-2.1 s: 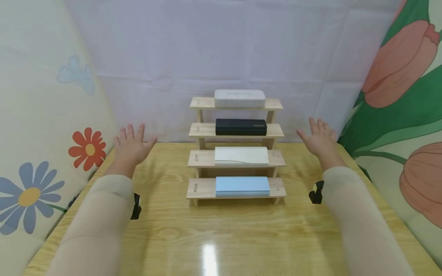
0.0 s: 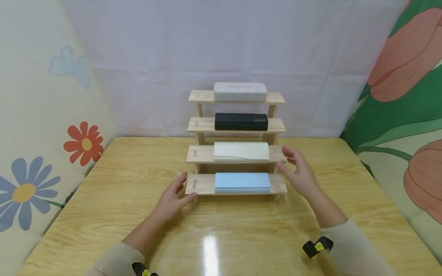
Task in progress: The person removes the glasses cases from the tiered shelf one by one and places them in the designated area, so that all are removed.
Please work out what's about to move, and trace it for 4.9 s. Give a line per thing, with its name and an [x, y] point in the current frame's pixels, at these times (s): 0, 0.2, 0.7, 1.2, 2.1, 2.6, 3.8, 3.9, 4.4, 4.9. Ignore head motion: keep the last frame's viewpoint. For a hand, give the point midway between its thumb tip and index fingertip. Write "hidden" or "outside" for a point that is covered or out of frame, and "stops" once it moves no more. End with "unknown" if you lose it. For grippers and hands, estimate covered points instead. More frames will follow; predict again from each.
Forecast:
light blue glasses case: [242, 182] [242, 182] [242, 182] [242, 182] [242, 182] [243, 182] [267, 166] [270, 164] [286, 155] [300, 149]
right hand: [265, 154] [261, 159] [252, 172] [244, 178] [233, 182] [233, 182] [260, 167] [263, 165] [278, 157] [293, 153]

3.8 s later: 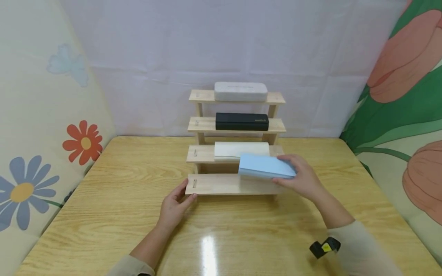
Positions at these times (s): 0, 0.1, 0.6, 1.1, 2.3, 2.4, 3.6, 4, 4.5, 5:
light blue glasses case: [267, 166] [271, 164] [286, 155] [300, 149] [318, 153] [318, 154] [317, 171] stops
right hand: [260, 167] [264, 165] [279, 157] [293, 153] [310, 155] [311, 157] [308, 173] [307, 174] [306, 175] [311, 178]

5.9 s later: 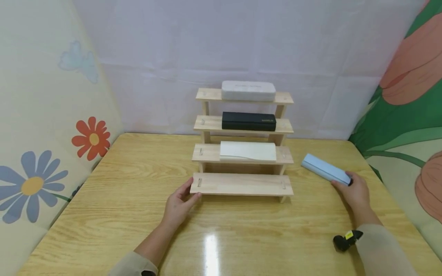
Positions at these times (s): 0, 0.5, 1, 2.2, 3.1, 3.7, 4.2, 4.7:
right hand: [324, 174] [328, 171] [328, 168] [296, 150] [267, 149] [251, 149] [244, 149] [239, 149]

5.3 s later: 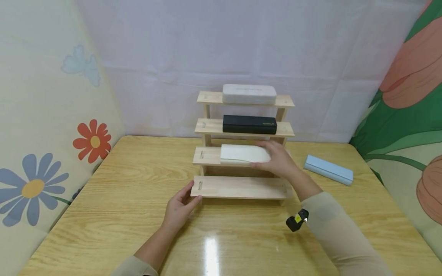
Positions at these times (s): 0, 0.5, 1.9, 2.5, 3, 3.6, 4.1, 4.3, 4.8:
cream white flap glasses case: [249, 154] [250, 152] [280, 138] [305, 136] [319, 139] [331, 147] [334, 158] [332, 162] [329, 172]
right hand: [239, 153] [242, 150] [275, 138] [298, 139] [311, 141] [323, 149] [325, 160] [324, 164] [321, 174]

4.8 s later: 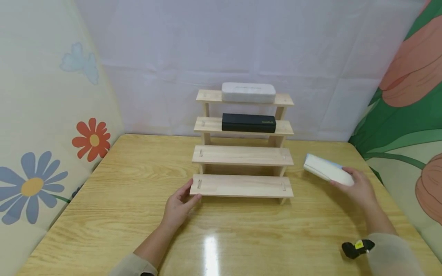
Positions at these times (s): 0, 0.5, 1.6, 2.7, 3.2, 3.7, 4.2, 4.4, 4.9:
light blue glasses case: [330, 164] [330, 164] [330, 164] [327, 164] [325, 160] [324, 156] stops
cream white flap glasses case: [329, 171] [325, 177] [323, 180] [328, 179] [327, 174] [328, 170] stops
right hand: [320, 173] [316, 178] [312, 183] [328, 181] [328, 177] [328, 173] [327, 171] [323, 164] [309, 144]

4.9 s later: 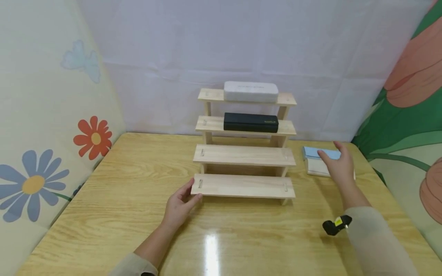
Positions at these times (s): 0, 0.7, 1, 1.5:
right hand: [312, 144] [285, 124] [271, 121] [254, 120]

